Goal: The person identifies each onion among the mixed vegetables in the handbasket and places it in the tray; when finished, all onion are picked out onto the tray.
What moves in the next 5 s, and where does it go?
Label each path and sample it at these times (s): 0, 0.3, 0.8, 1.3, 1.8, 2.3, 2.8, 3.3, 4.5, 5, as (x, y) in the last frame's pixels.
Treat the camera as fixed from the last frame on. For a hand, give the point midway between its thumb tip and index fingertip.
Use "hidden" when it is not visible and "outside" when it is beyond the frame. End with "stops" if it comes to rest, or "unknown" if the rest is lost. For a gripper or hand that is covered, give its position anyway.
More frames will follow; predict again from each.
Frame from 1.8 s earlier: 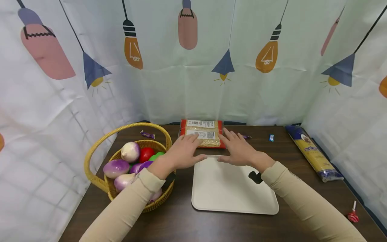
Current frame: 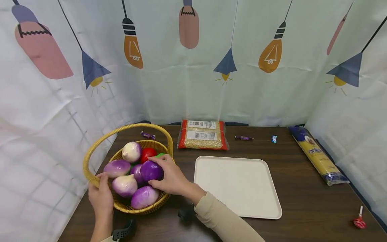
dark purple onion: (151, 171) (177, 163) (214, 160) (208, 162) (201, 161) stops
purple onion: (145, 198) (145, 198) (145, 198) (145, 198) (145, 198) (145, 198) (145, 195) (148, 189) (231, 163) (229, 164)
right hand: (141, 172) (169, 163) (206, 157) (202, 163) (196, 163) (187, 157) (133, 193) (136, 194) (223, 162) (225, 165)

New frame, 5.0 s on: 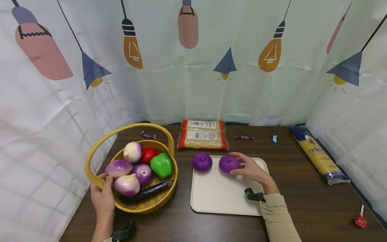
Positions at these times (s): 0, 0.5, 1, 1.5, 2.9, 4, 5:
white and purple onion: (127, 185) (127, 185) (127, 185) (127, 185) (183, 163) (253, 166) (252, 171)
right hand: (225, 165) (225, 162) (210, 152) (136, 180) (174, 166) (249, 162) (235, 155)

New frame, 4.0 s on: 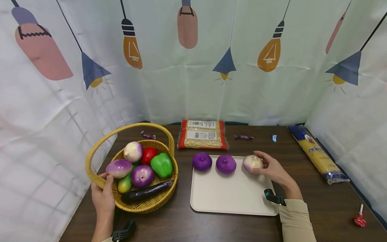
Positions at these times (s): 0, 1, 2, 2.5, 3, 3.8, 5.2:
white and purple onion: (142, 176) (142, 176) (140, 176) (138, 178) (135, 180) (188, 181) (205, 184)
right hand: (249, 162) (235, 154) (130, 177) (125, 179) (124, 182) (178, 183) (202, 180)

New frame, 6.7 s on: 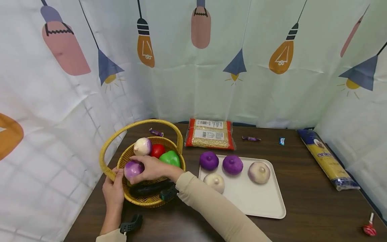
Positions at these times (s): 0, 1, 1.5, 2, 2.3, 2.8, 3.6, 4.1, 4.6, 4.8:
white and purple onion: (133, 171) (208, 169) (239, 183) (238, 188) stops
white and purple onion: (143, 147) (143, 147) (143, 147) (143, 147) (143, 147) (143, 147) (143, 147) (143, 147) (136, 154) (134, 156)
right hand: (122, 170) (200, 171) (231, 184) (232, 191) (231, 188) (238, 175) (142, 159) (137, 146) (126, 153) (123, 157)

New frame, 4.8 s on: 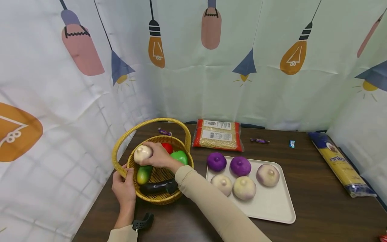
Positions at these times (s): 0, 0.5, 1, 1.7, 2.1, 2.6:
white and purple onion: (143, 155) (142, 157) (157, 165) (243, 169) (273, 188) (272, 195)
right hand: (133, 155) (132, 157) (148, 166) (240, 170) (269, 187) (267, 195)

